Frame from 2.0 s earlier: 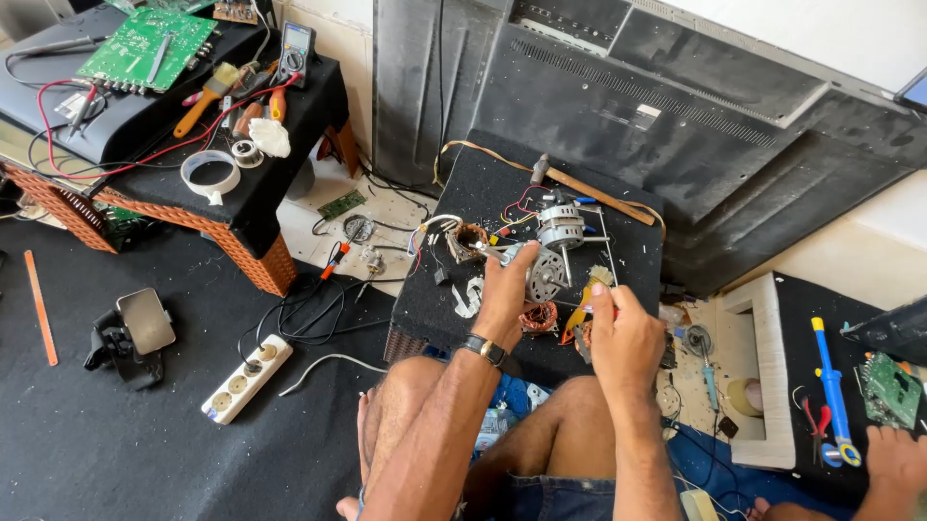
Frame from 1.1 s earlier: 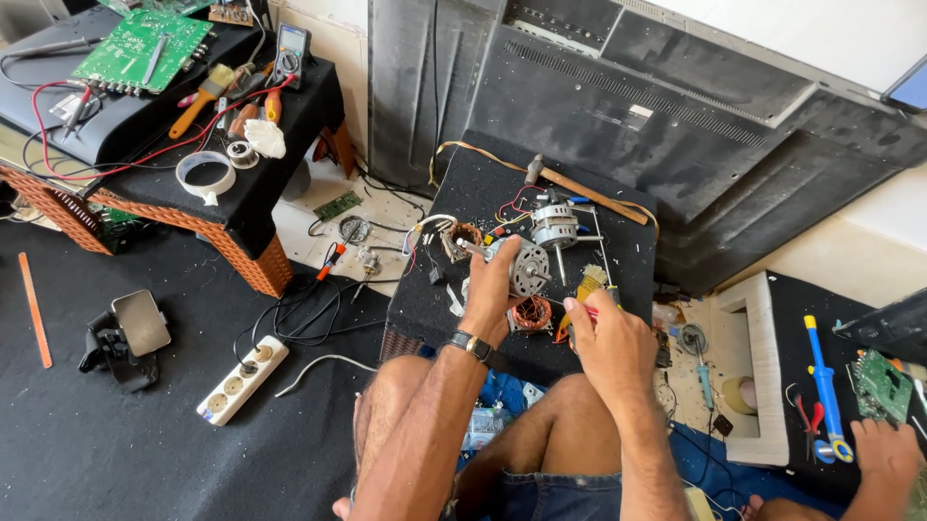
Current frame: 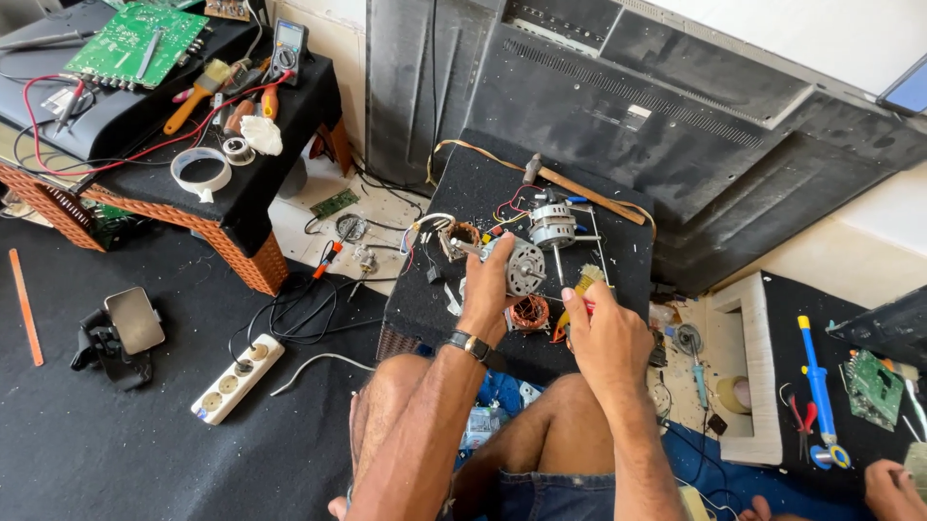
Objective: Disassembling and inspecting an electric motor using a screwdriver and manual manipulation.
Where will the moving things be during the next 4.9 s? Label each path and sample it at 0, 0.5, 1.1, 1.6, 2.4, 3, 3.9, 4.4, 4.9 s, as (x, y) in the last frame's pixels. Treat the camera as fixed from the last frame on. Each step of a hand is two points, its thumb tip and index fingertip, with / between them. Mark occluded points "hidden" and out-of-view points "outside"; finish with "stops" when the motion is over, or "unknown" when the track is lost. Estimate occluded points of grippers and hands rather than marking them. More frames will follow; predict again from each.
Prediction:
silver electric motor with perforated housing: (517, 266) (512, 264) (515, 263) (516, 263) (516, 264) (508, 250) (496, 251) (512, 245) (525, 248)
small red-handled screwdriver: (581, 302) (569, 300) (565, 292) (569, 290) (565, 299) (566, 306) (557, 361) (557, 355) (585, 356)
left hand: (512, 231)/(498, 251) (507, 229)/(491, 246) (503, 227)/(495, 246) (506, 227)/(498, 247) (504, 227)/(495, 248) (484, 213)/(490, 233) (463, 228)/(520, 230) (459, 224)/(527, 220) (523, 235)/(539, 247)
right hand: (566, 294)/(584, 314) (557, 297)/(570, 307) (563, 290)/(562, 291) (561, 292)/(571, 288) (554, 296)/(570, 300) (567, 307)/(575, 343) (573, 363)/(552, 378) (573, 360)/(548, 366) (579, 363)/(575, 349)

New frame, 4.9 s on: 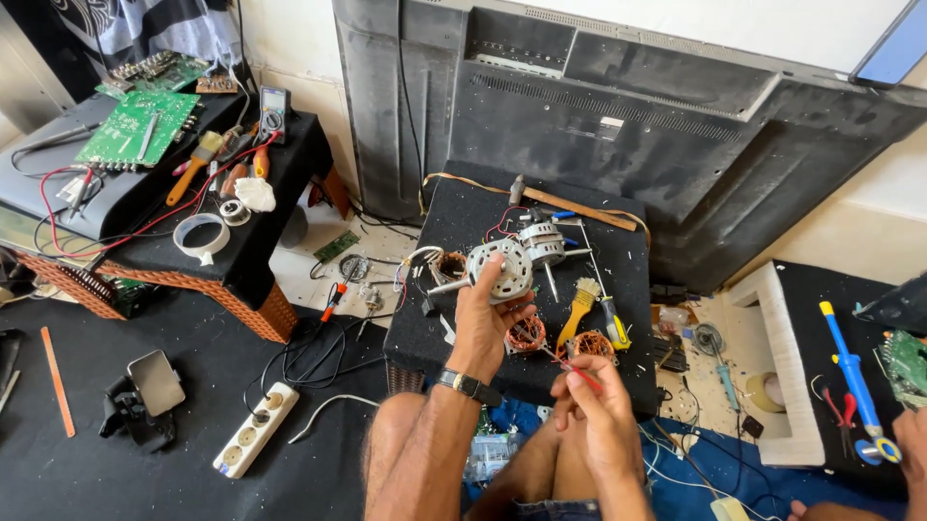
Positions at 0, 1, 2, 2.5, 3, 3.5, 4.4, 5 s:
small red-handled screwdriver: (577, 372) (578, 301) (577, 298) (568, 294) (563, 293) (558, 302) (614, 320) (543, 311)
left hand: (494, 261)/(515, 269) (508, 257)/(500, 281) (516, 262)/(495, 280) (516, 262)/(497, 281) (514, 264)/(495, 282) (516, 264)/(480, 276) (487, 255)/(485, 276) (507, 258)/(498, 280)
right hand: (571, 379)/(566, 365) (582, 302)/(576, 292) (573, 287)/(579, 291) (561, 296)/(568, 287) (577, 272)/(579, 296) (553, 311)/(561, 298) (605, 322)/(607, 312) (630, 330)/(637, 333)

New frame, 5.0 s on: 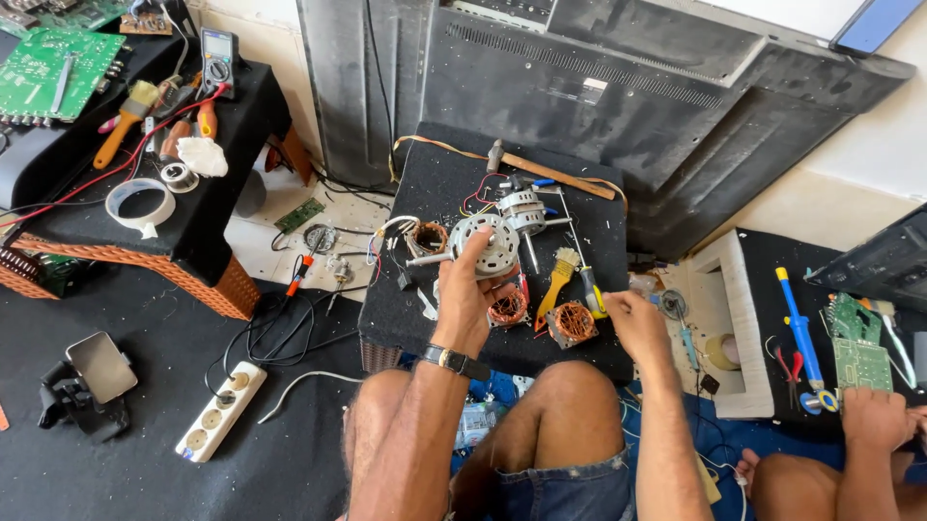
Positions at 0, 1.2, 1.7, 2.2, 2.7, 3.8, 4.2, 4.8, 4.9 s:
long yellow and gray screwdriver: (585, 268) (672, 307) (656, 312) (660, 309) (657, 310) (655, 313) (653, 308) (666, 305) (662, 308)
left hand: (484, 228)/(473, 250) (484, 231)/(466, 242) (483, 233)/(468, 243) (486, 234)/(469, 241) (488, 235)/(470, 243) (493, 236)/(471, 244) (504, 242)/(466, 241) stops
right hand: (603, 300)/(609, 302) (782, 315)/(774, 310) (739, 332)/(751, 306) (743, 325)/(759, 305) (739, 323)/(752, 301) (737, 329)/(749, 307) (738, 313)/(763, 289) (752, 300)/(780, 289) (747, 310)/(772, 295)

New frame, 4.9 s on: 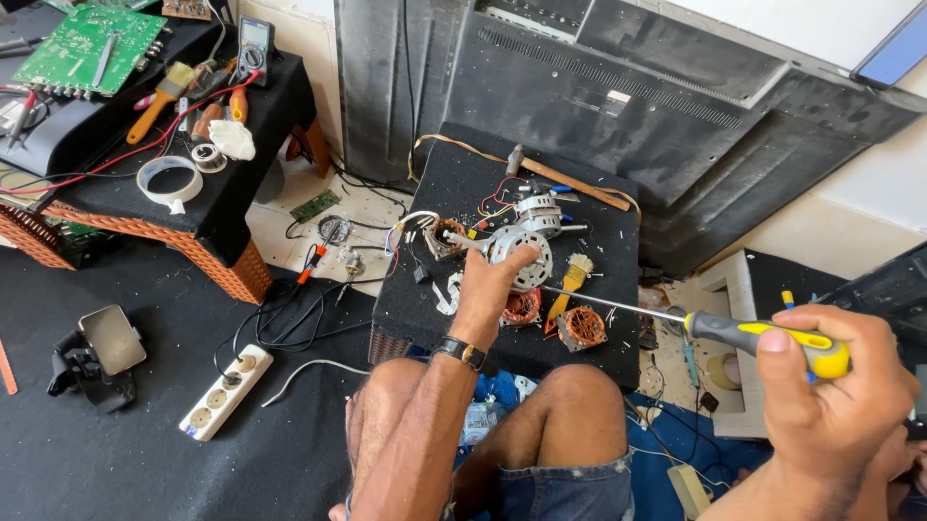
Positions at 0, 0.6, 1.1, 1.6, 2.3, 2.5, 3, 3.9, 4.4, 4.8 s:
silver electric motor with perforated housing: (520, 256) (518, 257) (519, 261) (516, 259) (506, 255) (503, 254) (506, 254) (503, 249) stops
long yellow and gray screwdriver: (688, 323) (666, 328) (652, 317) (626, 315) (627, 311) (632, 315) (604, 311) (611, 310) (562, 303) (592, 308)
left hand: (533, 250)/(498, 249) (531, 250)/(497, 246) (534, 260)/(505, 243) (529, 255)/(499, 245) (521, 251)/(485, 243) (517, 249)/(486, 244) (518, 249)/(493, 242) (512, 241)/(491, 242) (513, 244)/(490, 242) (507, 242)/(475, 241)
right hand: (772, 331)/(797, 319) (757, 347)/(778, 327) (726, 307)/(775, 308) (724, 296)/(765, 297) (704, 316)/(754, 284) (702, 310)/(752, 295) (686, 325)/(753, 279) (694, 329)/(790, 261) (675, 315)/(753, 288) (684, 297)/(760, 293)

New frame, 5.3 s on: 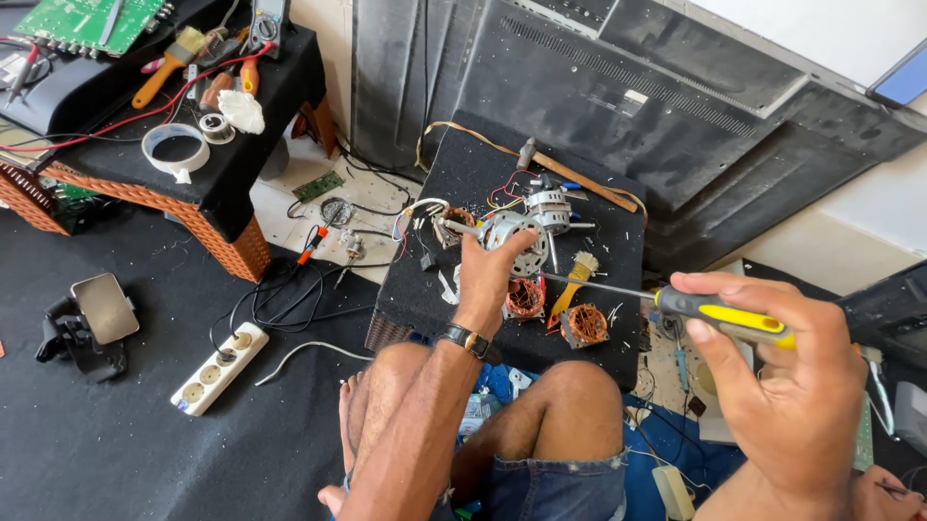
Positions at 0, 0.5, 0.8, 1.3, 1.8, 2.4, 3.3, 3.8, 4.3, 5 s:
silver electric motor with perforated housing: (514, 243) (507, 245) (500, 242) (508, 231) (535, 249) (553, 238) (559, 244) (566, 257) (569, 267) (570, 272)
long yellow and gray screwdriver: (658, 297) (662, 295) (679, 300) (885, 338) (741, 314) (686, 303) stops
left hand: (532, 235)/(477, 231) (524, 237)/(472, 230) (516, 235)/(485, 229) (513, 221)/(508, 218) (533, 223)/(538, 235) (584, 238)/(542, 212) (588, 270)/(552, 225) (595, 295)/(571, 239) (596, 304)/(574, 257) (596, 314)/(574, 261)
right hand: (689, 332)/(744, 298) (686, 304)/(750, 276) (681, 289)/(750, 274) (862, 363)/(897, 374) (634, 342)/(648, 333) (603, 277)/(602, 274) (585, 253)/(589, 246) (579, 264)/(586, 232) (577, 278)/(582, 256) (586, 289)/(586, 264)

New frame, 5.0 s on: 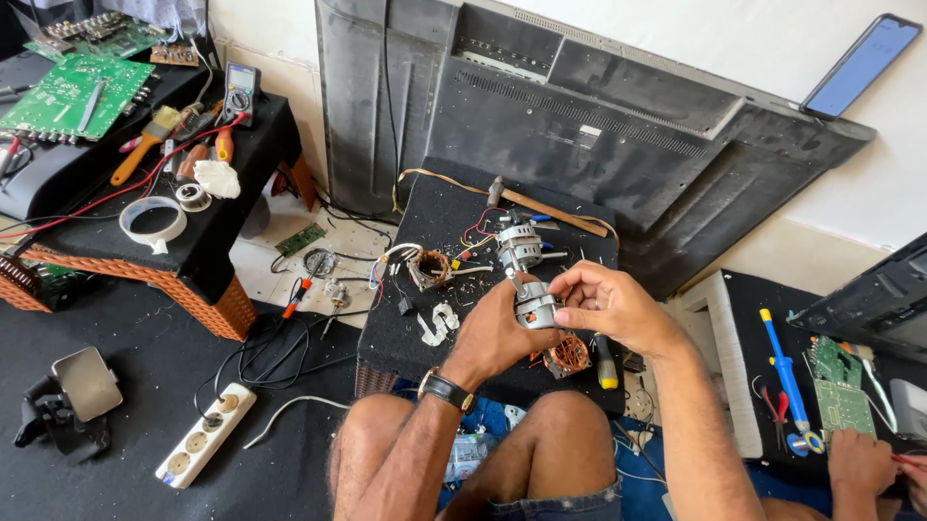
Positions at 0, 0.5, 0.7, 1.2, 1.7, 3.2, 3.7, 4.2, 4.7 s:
silver electric motor with perforated housing: (536, 304) (537, 314) (539, 325) (534, 316) (538, 314) (541, 332) (541, 331) (541, 333) (549, 333)
left hand: (562, 343)/(539, 293) (564, 322)/(544, 296) (559, 311)/(545, 303) (545, 302)/(534, 292) (534, 294)/(540, 287) (541, 296)/(536, 317) stops
right hand: (553, 319)/(551, 295) (551, 310)/(552, 286) (547, 313)/(549, 290) (567, 307)/(567, 300) (576, 309)/(577, 307) (570, 315)/(556, 306) (578, 317)/(562, 306) (581, 324)/(561, 312) (561, 351)/(557, 300)

